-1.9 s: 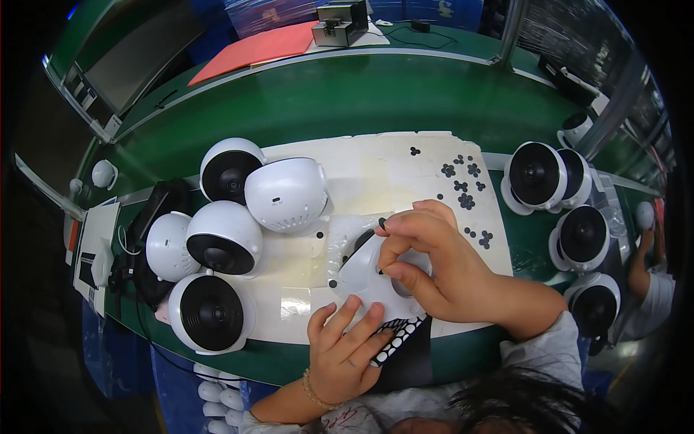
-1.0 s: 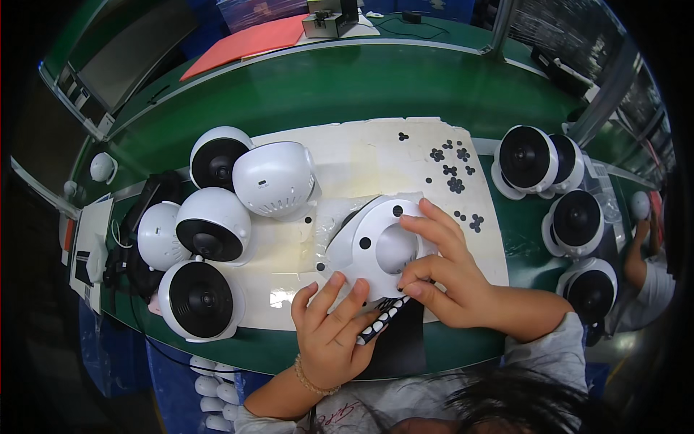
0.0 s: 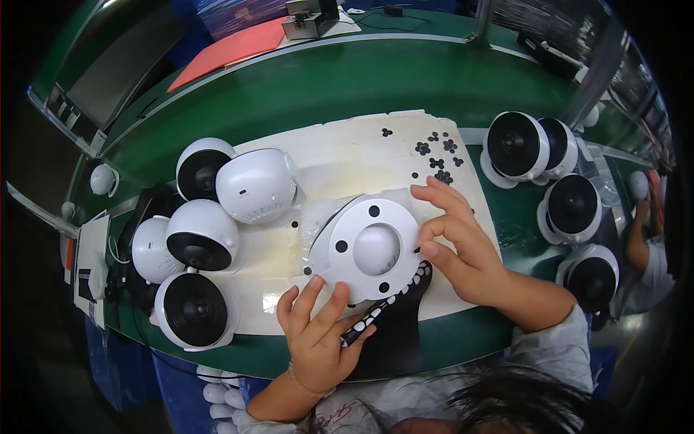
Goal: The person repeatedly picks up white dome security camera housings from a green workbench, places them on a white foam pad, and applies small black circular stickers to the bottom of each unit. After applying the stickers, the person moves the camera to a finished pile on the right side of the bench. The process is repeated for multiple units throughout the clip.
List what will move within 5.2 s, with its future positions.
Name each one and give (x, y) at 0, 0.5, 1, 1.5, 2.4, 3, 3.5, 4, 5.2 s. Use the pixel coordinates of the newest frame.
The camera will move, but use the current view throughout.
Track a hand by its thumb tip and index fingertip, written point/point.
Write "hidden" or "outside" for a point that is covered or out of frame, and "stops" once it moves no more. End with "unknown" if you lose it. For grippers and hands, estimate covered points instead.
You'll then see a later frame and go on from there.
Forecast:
white dome security camera: (363, 245) (370, 242) (372, 243) (434, 74) (542, 86) stops
white dome security camera: (515, 148) (515, 148) (515, 148) (515, 148) (447, 195) (361, 238) stops
sheet of black round stickers: (390, 323) (389, 324) (390, 322) (388, 326) (386, 341) (373, 331) (367, 332) (367, 336) (376, 326)
left hand: (367, 326)/(357, 313) (365, 327)/(356, 314) (363, 325)/(354, 315) (368, 337)/(363, 321) (358, 347)/(361, 330) (341, 328)/(327, 315) (336, 324)/(318, 321) (345, 327)/(326, 324) (354, 321)/(345, 315)
right hand: (423, 252)/(423, 247) (418, 262)/(420, 253) (415, 254)/(404, 235) (424, 115)/(425, 106) (462, 182)/(450, 164) (371, 223)/(358, 193) (413, 303)/(402, 309) (401, 310)/(393, 297) (414, 277)/(402, 241)

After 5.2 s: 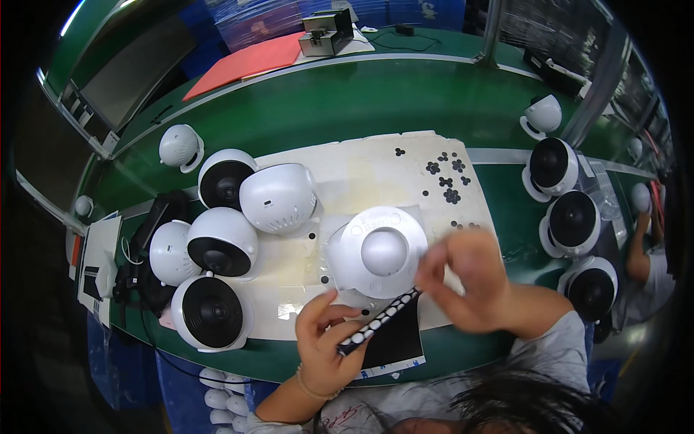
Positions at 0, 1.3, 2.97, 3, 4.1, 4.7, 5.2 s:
white dome security camera: (376, 253) (363, 259) (377, 256) (378, 255) (386, 251) (416, 134) (465, 89)
left hand: (367, 327)/(360, 320) (360, 348)/(370, 324) (366, 338)/(365, 327) (367, 337)/(365, 327) (366, 333)/(360, 324) (369, 339)/(364, 328) (372, 346)/(370, 320)
right hand: (426, 284)/(418, 250) (381, 251)/(357, 206) (409, 324)/(394, 313) (410, 327)/(395, 322) (431, 291)/(436, 256) (450, 150)/(441, 146) (396, 140)/(398, 131)

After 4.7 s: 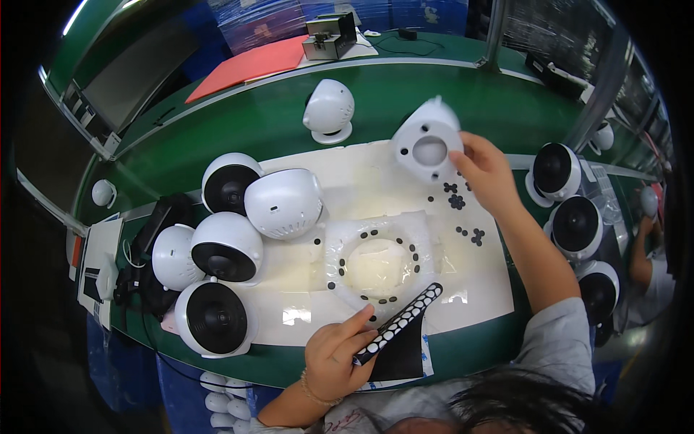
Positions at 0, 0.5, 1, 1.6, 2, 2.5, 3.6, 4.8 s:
white dome security camera: (428, 141) (478, 96) stops
white dome security camera: (329, 110) (329, 110) (378, 95) (376, 144) (387, 256) stops
sheet of black round stickers: (399, 336) (402, 336) (407, 333) (402, 337) (402, 340) (395, 333) (389, 354) (404, 334)
left hand: (375, 344)/(370, 334) (379, 352)/(377, 327) (376, 350)/(390, 319) (381, 349)/(378, 326) (377, 345)/(377, 326) (372, 342)/(375, 325) (384, 345)/(367, 338) (386, 335)/(381, 322)
right hand: (457, 155)/(448, 150) (402, 144)/(404, 134) (381, 141)/(385, 123) (407, 122)/(403, 125) (425, 266)/(431, 234) (400, 361)/(392, 355) (402, 351)/(391, 354) (429, 244)/(425, 189)

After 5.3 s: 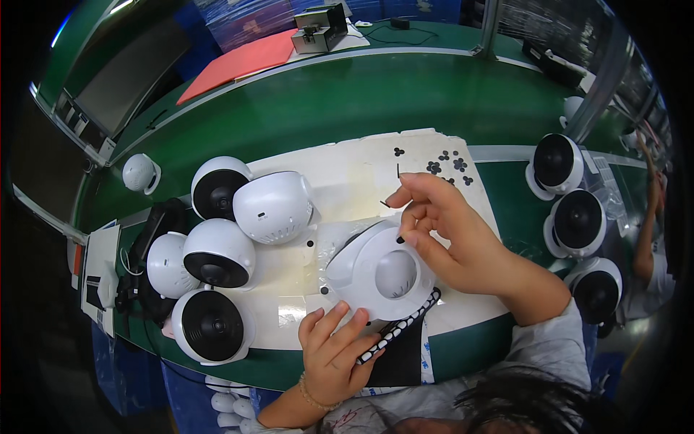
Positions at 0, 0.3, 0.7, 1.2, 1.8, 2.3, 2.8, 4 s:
white dome security camera: (380, 269) (380, 269) (380, 269) (378, 271) (357, 277) (374, 271) (371, 276) (387, 271)
right hand: (418, 234)/(394, 179) (415, 239)/(410, 164) (414, 240)/(408, 167) (418, 249)/(400, 216) (385, 268)/(361, 234) (415, 303)/(414, 293) (405, 309)/(408, 303) (431, 284)/(429, 277)

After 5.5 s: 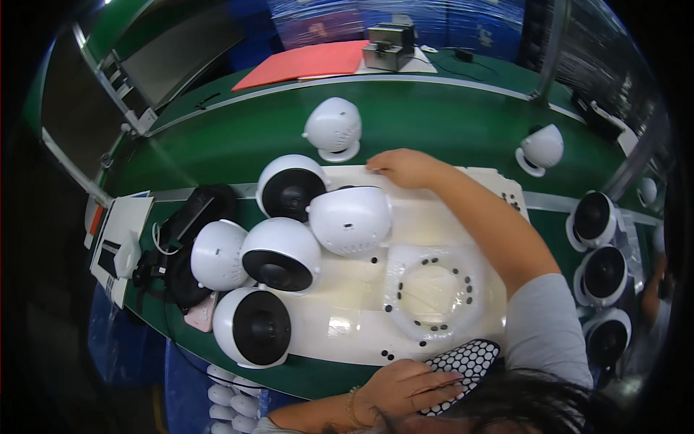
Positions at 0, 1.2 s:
sheet of black round stickers: (461, 372) (442, 368)
left hand: (430, 402)/(459, 384) (418, 372)/(423, 358)
right hand: (389, 168)/(377, 163) (479, 354)/(498, 313)

